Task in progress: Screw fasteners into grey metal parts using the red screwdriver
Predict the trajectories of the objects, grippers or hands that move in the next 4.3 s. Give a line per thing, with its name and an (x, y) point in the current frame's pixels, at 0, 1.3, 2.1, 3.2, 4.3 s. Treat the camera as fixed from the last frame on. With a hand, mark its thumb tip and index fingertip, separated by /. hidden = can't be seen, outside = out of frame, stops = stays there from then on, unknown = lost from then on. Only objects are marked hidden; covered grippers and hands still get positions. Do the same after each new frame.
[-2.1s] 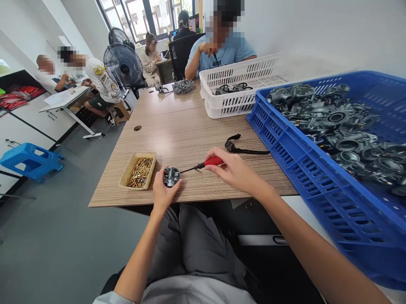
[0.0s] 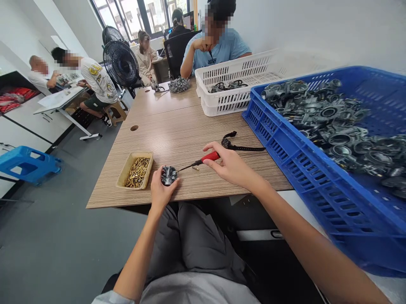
red-handled screwdriver: (201, 161) (202, 162) (203, 160) (200, 198) (203, 196)
round grey metal part: (169, 176) (169, 175) (171, 176) (177, 180) (174, 178)
left hand: (178, 178)/(166, 166) (178, 177)/(167, 166) (179, 179)/(168, 166) (183, 183)/(175, 167) (182, 181)/(172, 166)
right hand: (204, 160)/(202, 153) (202, 160)/(204, 158) (201, 158)/(207, 159) (185, 180)/(188, 183) (188, 177)/(191, 180)

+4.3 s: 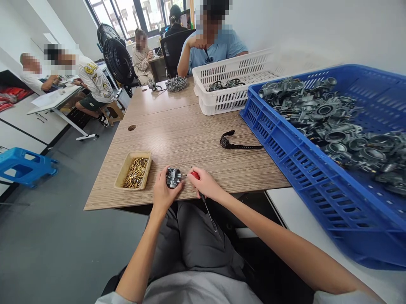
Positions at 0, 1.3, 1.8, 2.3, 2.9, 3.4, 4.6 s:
red-handled screwdriver: (202, 195) (202, 197) (201, 195) (210, 181) (209, 156) stops
right hand: (187, 176)/(191, 179) (185, 179)/(188, 181) (185, 175)/(189, 180) (195, 157)/(202, 167) (211, 140)/(213, 150) (208, 144)/(209, 152) (208, 145)/(210, 153)

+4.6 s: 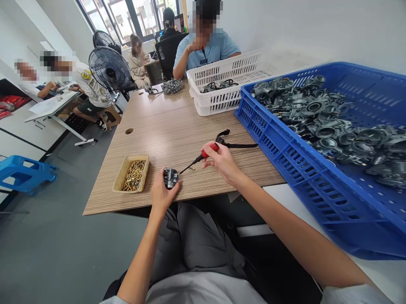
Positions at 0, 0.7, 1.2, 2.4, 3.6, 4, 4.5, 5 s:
right hand: (202, 145)/(205, 153) (202, 146)/(205, 153) (193, 155)/(199, 157) (199, 148)/(204, 152) (192, 156)/(203, 160) (197, 156)/(204, 158) (201, 160)/(208, 158) (200, 160)/(206, 157)

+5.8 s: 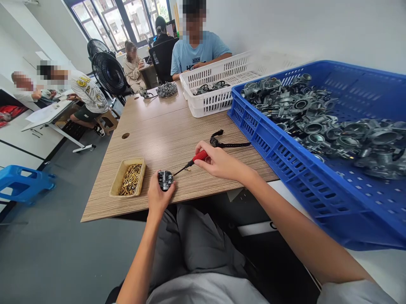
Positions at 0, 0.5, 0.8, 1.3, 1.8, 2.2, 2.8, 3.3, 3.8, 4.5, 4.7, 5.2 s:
right hand: (195, 162)/(197, 157) (193, 158)/(203, 159) (193, 158)/(203, 159) (196, 161)/(200, 158) (193, 158)/(205, 160) (193, 160)/(198, 158) (195, 160)/(200, 158) (195, 160)/(201, 159) (192, 160)/(205, 163) (194, 160)/(201, 160) (193, 159)/(203, 161) (196, 163)/(199, 159)

